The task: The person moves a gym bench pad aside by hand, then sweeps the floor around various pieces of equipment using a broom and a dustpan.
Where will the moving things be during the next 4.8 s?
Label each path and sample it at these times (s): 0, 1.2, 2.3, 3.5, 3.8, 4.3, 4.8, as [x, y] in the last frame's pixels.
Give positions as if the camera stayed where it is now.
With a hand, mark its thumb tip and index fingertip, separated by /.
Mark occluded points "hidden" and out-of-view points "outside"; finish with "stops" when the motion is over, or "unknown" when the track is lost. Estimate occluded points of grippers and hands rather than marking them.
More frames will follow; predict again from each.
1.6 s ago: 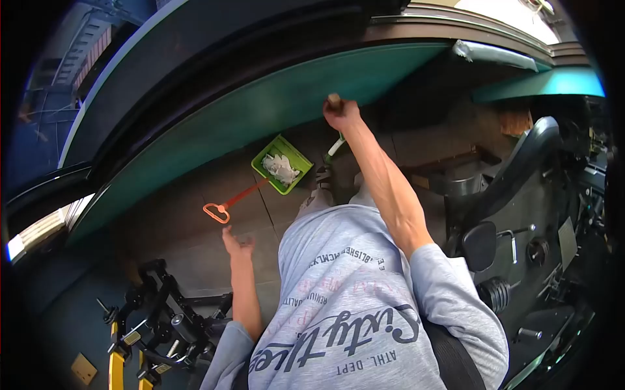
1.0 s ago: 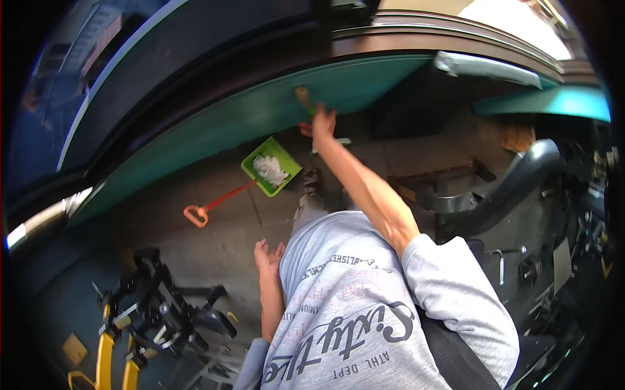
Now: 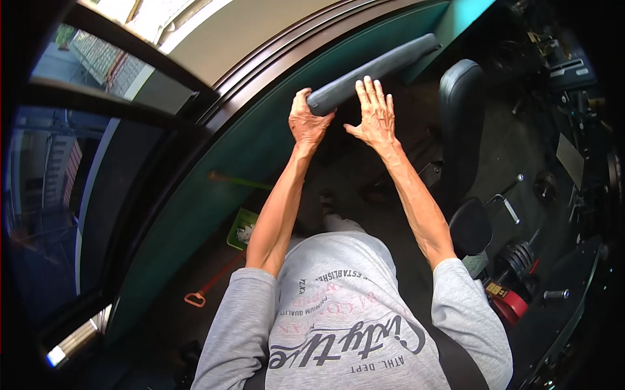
green broom with white head: [252, 184] [252, 184] [252, 184] [252, 184] [252, 184] [253, 188] [345, 146]
large black gym bench pad: [376, 83] [312, 241] [515, 280] [476, 140] [459, 140] stops
left hand: [335, 108]/[310, 90] [198, 312]/[177, 301] unknown
right hand: [350, 124]/[360, 81] [443, 188]/[409, 190] unknown

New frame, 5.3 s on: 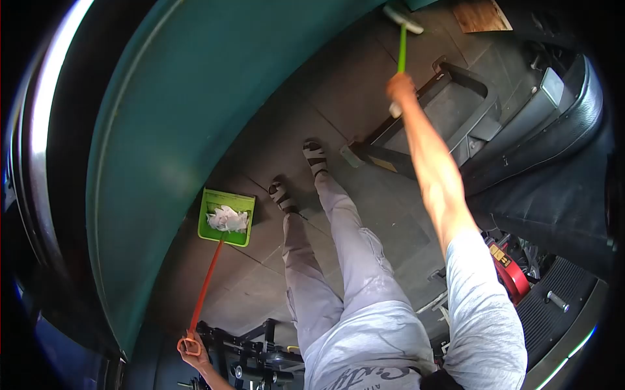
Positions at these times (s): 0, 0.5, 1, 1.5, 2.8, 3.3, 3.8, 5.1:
green broom with white head: [402, 54] [376, 135] [425, 84] [388, 177] [387, 78] [374, 165] [347, 143] [321, 263]
green dustpan with long orange handle: [226, 223] [229, 219] [246, 190] [241, 194] [240, 198] [241, 195] [238, 200] [240, 209]
left hand: [181, 343]/[182, 334] [191, 363]/[192, 352] [214, 355]/[200, 335] [194, 348]/[186, 333] [184, 326]/[183, 319] [173, 321]/[180, 316] [184, 330]/[187, 327] [192, 328]/[192, 326]
right hand: [390, 84]/[394, 86] [413, 227]/[418, 203] [417, 113]/[422, 112] [403, 260]/[409, 236] [381, 119]/[388, 114] [414, 259]/[418, 235] [346, 227]/[352, 205] [334, 343]/[339, 329]

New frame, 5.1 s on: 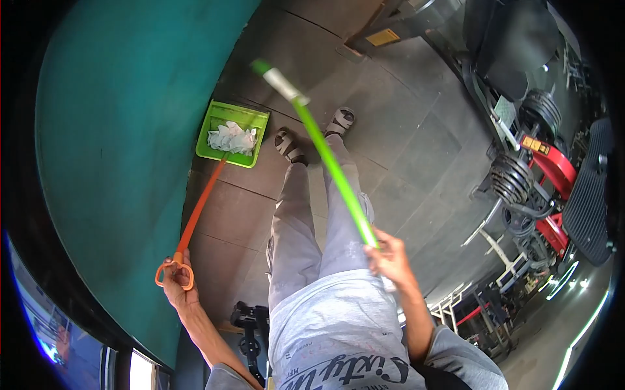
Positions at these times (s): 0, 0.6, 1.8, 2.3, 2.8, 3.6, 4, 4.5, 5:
green broom with white head: [329, 161] [412, 157] [489, 164] [473, 169] [488, 165] [479, 178] [460, 145] [468, 163] [443, 131]
green dustpan with long orange handle: [231, 140] [295, 146] [404, 138] [434, 146] [414, 142] [421, 146] [438, 157] [436, 158] [420, 165]
left hand: [170, 262]/[170, 261] [167, 274]/[168, 265] [398, 279]/[390, 268] [455, 227]/[447, 210] [423, 252]/[400, 230] [403, 242]/[397, 245] [423, 260]/[407, 240] [406, 265]/[397, 244] [375, 257]/[381, 248]
right hand: [366, 249]/[370, 227] [395, 213]/[398, 202] [477, 163]/[476, 165] [457, 199]/[457, 196] [475, 167]/[474, 169] [461, 201]/[461, 199] [435, 170]/[436, 170] [450, 210]/[454, 203] [419, 165]/[425, 160]

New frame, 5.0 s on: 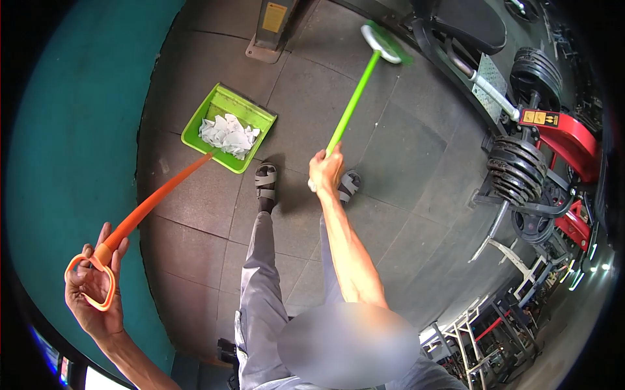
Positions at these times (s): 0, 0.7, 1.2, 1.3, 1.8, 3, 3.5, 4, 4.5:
green broom with white head: [356, 96] [360, 120] [358, 82] [358, 105] [427, 132] [336, 207] [454, 200] [469, 192] [472, 183]
green dustpan with long orange handle: [227, 135] [285, 116] [303, 112] [299, 109] [307, 122] [303, 129] [298, 129] [287, 130] [286, 122]
left hand: [89, 268]/[92, 258] [110, 255]/[120, 235] [97, 195]/[119, 188] [97, 189]/[115, 189] [106, 227]/[107, 226] [123, 188]/[128, 194] [106, 221]/[118, 200] [109, 214]/[115, 189] [103, 214]/[118, 187]
right hand: [325, 154]/[339, 146] [369, 216]/[377, 197] [363, 169]/[370, 151] [373, 201]/[379, 181] [424, 220]/[429, 204] [374, 301]/[377, 280] [427, 273]/[432, 265] [461, 198]/[461, 199] [467, 193]/[466, 194]

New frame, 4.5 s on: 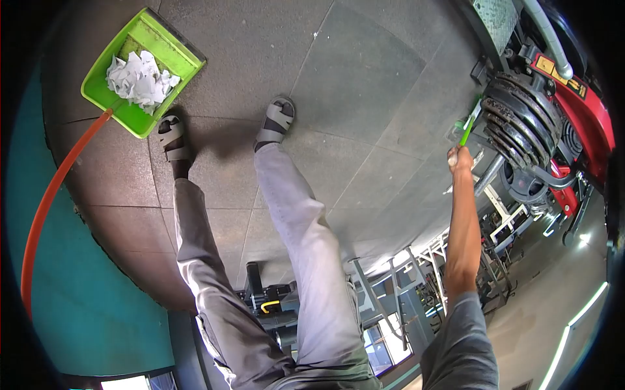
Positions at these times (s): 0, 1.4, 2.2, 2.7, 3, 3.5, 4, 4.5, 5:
green broom with white head: [467, 132] [412, 87] [280, 11] outside [195, 31] outside [341, 9] [244, 81] [238, 59]
green dustpan with long orange handle: [139, 81] [78, 117] [44, 148] hidden hidden hidden [21, 156] [44, 140] hidden
right hand: [457, 144]/[457, 144] [363, 173]/[383, 157] [238, 125]/[268, 98] [194, 142]/[217, 100] [225, 237]/[237, 202] [153, 129]/[179, 71] [408, 236]/[421, 194] [344, 273]/[349, 236] [331, 250]/[336, 206]

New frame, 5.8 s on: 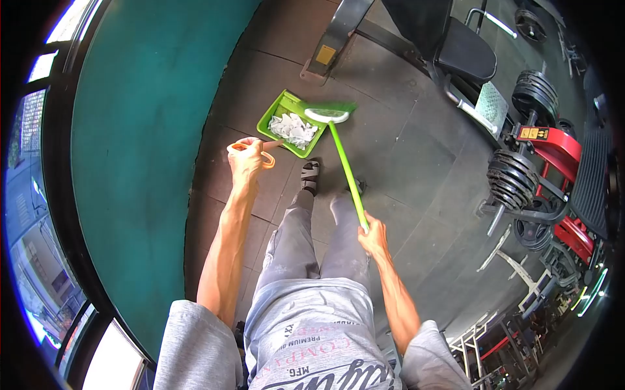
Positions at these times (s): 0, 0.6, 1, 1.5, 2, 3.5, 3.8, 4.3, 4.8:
green broom with white head: [345, 163] [379, 155] [379, 172] [340, 185] [399, 261] [491, 271] [515, 232] [502, 254] [507, 245]
green dustpan with long orange handle: [290, 129] [313, 125] [307, 126] [320, 142] [377, 201] [516, 263] [518, 256] [516, 258] [515, 263]
left hand: [257, 139]/[257, 141] [263, 139]/[262, 141] [256, 145]/[255, 143] [256, 145]/[253, 144] [305, 220]/[306, 211] [509, 279]/[509, 273] [510, 283]/[510, 279] stops
right hand: [362, 228]/[368, 211] [363, 212]/[364, 208] [373, 244]/[380, 231] [338, 244]/[341, 230] [383, 308]/[387, 295] [476, 308]/[479, 302] [503, 258]/[506, 253] [493, 282]/[494, 277] [495, 270]/[497, 266]

